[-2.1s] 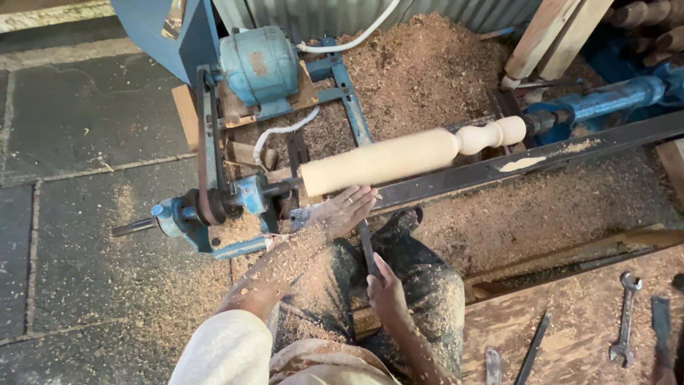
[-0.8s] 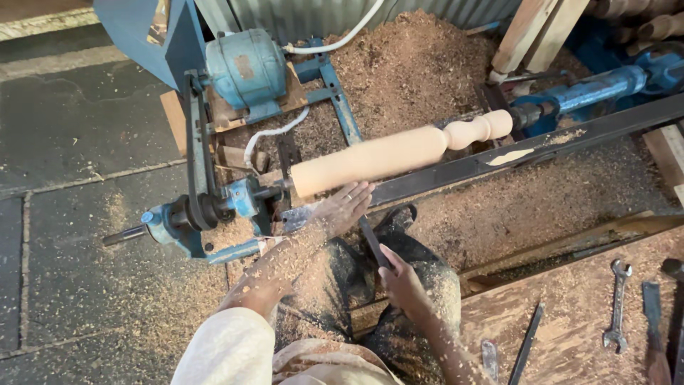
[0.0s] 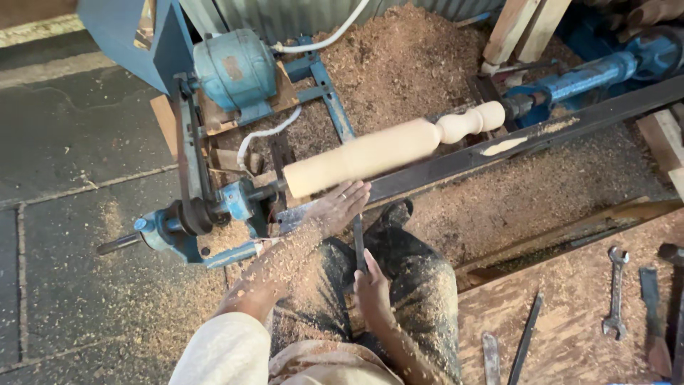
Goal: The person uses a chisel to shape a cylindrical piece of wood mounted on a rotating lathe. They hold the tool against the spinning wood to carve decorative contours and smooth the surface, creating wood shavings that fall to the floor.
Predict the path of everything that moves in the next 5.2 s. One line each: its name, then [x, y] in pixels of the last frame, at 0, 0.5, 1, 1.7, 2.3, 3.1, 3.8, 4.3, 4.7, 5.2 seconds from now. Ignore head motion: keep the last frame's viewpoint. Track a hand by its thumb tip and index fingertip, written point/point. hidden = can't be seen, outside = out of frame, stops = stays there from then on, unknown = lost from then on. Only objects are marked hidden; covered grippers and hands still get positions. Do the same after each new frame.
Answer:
long dark steel turning chisel: [360, 246] [360, 245] [366, 241] [304, 278] [360, 242] [356, 240] [360, 242] [355, 240] [356, 239] [363, 239]
left hand: [349, 211]/[364, 193] [351, 209]/[366, 190] [347, 208]/[360, 190] [268, 302]/[266, 290] [345, 219]/[365, 204] [346, 214]/[362, 198] [341, 219]/[356, 201] [342, 212]/[361, 198] stops
right hand: [356, 274]/[362, 253] [357, 273]/[363, 251] [371, 272]/[371, 248] [334, 297]/[331, 278] [355, 279]/[361, 258] [350, 275]/[359, 256] [363, 273]/[367, 249] [347, 274]/[356, 252] [351, 271]/[358, 249] [368, 270]/[369, 248]

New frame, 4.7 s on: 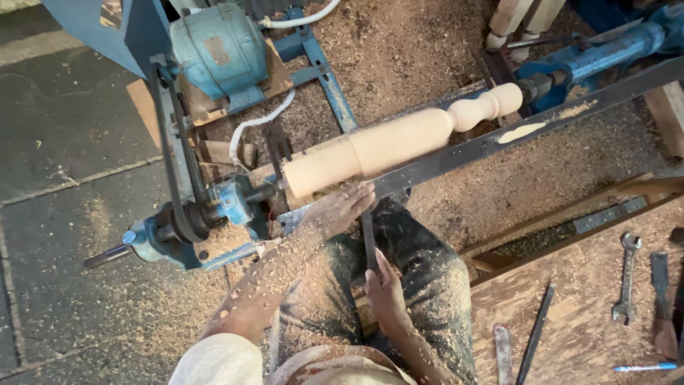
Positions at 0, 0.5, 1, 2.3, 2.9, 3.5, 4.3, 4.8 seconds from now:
long dark steel turning chisel: [370, 238] [377, 237] [400, 248] [372, 233] [365, 231] [379, 233] [362, 237] [359, 240]
left hand: [353, 208]/[371, 195] [352, 210]/[367, 193] [351, 224]/[363, 209] [353, 214]/[374, 197] [341, 212]/[355, 193] [346, 213]/[357, 195] [349, 208]/[365, 191] [337, 216]/[348, 196]
right hand: [367, 272]/[372, 248] [384, 271]/[384, 247] [402, 266]/[407, 244] [380, 266]/[376, 250] [379, 261]/[378, 242] [397, 257]/[390, 237] [364, 267]/[362, 248] [368, 267]/[365, 247]

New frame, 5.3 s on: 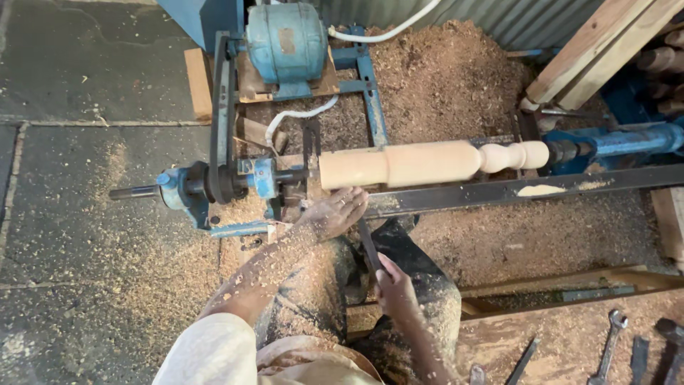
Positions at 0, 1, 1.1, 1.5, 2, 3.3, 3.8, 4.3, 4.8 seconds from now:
long dark steel turning chisel: [370, 246] [372, 241] [374, 244] [367, 242] [351, 244] [351, 245] [359, 241] [360, 241] [346, 245]
left hand: [342, 215]/[361, 202] [357, 204]/[368, 196] [356, 211]/[369, 197] [359, 218]/[377, 201] [337, 216]/[352, 198] [334, 214]/[347, 201] [340, 209]/[345, 197] [343, 211]/[344, 198] [344, 221]/[349, 198]
right hand: [378, 273]/[374, 256] [385, 271]/[378, 253] [383, 270]/[376, 253] [362, 273]/[362, 255] [356, 270]/[357, 254] [357, 275]/[358, 256] [371, 267]/[369, 248] [375, 267]/[371, 249] [346, 275]/[348, 257]

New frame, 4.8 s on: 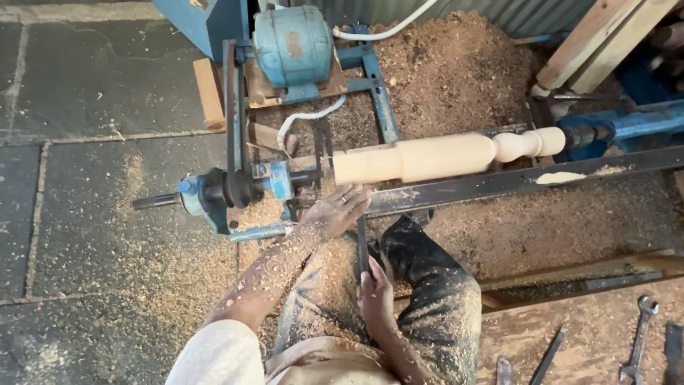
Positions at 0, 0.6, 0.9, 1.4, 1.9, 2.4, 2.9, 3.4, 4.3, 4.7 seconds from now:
long dark steel turning chisel: [362, 245] [365, 243] [368, 239] [376, 234] [411, 241] [355, 242] [359, 242] [361, 240] [357, 244] [354, 243]
left hand: [359, 221]/[364, 198] [298, 236]/[348, 188] [288, 229]/[339, 180] [353, 239]/[356, 202] [299, 248]/[286, 222] [331, 228]/[351, 211] [348, 212]/[358, 199] [350, 215]/[357, 199] [346, 216]/[356, 202] [326, 231]/[320, 228]
right hand: [364, 275]/[365, 257] [370, 273]/[369, 255] [381, 269]/[378, 250] [393, 257]/[387, 240] [399, 272]/[405, 254] [359, 276]/[361, 257] [363, 272]/[366, 250] [366, 270]/[369, 248] [359, 272]/[362, 252] [358, 270]/[361, 250]

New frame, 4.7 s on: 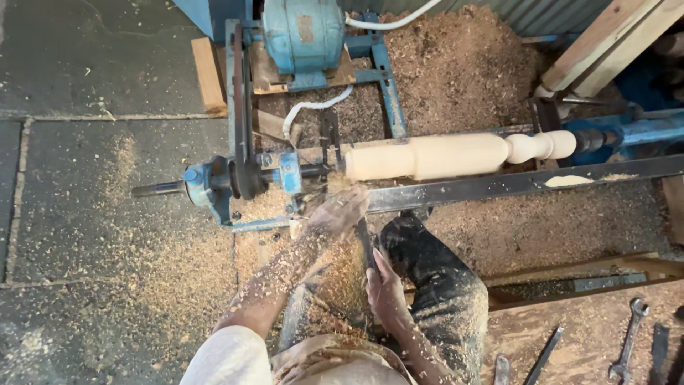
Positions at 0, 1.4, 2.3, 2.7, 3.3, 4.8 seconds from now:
long dark steel turning chisel: [366, 243] [371, 238] [483, 333] stops
wide blue-bladed chisel with wooden handle: [658, 359] [658, 359] [658, 359] [658, 359] hidden [335, 226]
left hand: [337, 228]/[333, 226] [353, 200]/[365, 192] [337, 281]/[338, 250] [378, 294]/[379, 260] [295, 280]/[291, 263] [334, 185]/[328, 181]
right hand: [369, 270]/[371, 249] [374, 262]/[375, 242] outside [546, 370]/[550, 371] [587, 310]/[602, 296] [323, 262]/[340, 240]

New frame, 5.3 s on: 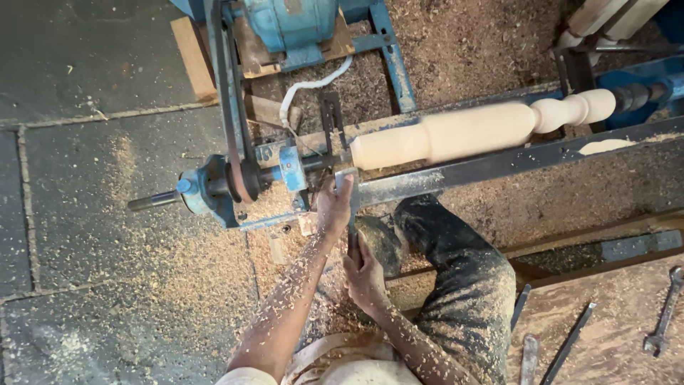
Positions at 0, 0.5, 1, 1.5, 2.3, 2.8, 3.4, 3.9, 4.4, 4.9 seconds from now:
wide blue-bladed chisel with wooden handle: [353, 217] [352, 216] [354, 216] [353, 218] [355, 215] [354, 217] [352, 216] [351, 211] [344, 211] [431, 230]
left hand: [349, 176]/[346, 174] [348, 176]/[344, 173] [349, 176]/[338, 171] [350, 174]/[344, 171] [351, 174]/[341, 169] [353, 174]/[341, 169] [349, 174]/[347, 174] [347, 169]/[343, 169] [343, 169]/[340, 170] [357, 233]/[333, 205]
right hand: [344, 258]/[359, 232] [344, 257]/[356, 233] [345, 256]/[358, 231] [344, 257]/[360, 231] [345, 255]/[359, 233] [345, 254]/[355, 231] [343, 257]/[357, 230] [343, 251]/[353, 229] [333, 246]/[340, 241] [463, 287]/[468, 266]

